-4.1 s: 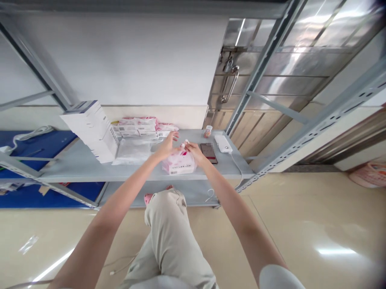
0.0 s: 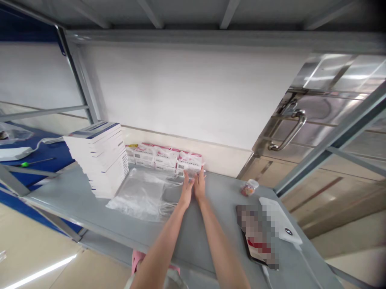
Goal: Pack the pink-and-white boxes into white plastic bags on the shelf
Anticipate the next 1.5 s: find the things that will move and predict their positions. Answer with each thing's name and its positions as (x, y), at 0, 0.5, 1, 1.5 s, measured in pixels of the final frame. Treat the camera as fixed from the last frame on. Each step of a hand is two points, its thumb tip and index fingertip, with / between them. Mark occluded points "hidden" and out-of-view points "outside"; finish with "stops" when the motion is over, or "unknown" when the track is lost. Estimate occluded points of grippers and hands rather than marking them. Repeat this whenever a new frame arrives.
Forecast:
left hand: (194, 178)/(185, 169) (192, 187)/(186, 176) (178, 238)/(189, 228) (153, 202)/(155, 204)
right hand: (195, 173)/(200, 165) (196, 188)/(201, 179) (189, 238)/(187, 222) (189, 236)/(186, 221)

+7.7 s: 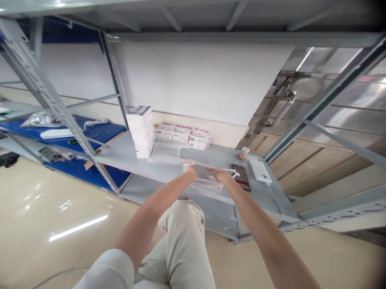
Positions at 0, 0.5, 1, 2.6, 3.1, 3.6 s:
small stack of white boxes: (140, 121) (140, 121) (140, 121) (148, 157) (209, 164) (210, 172)

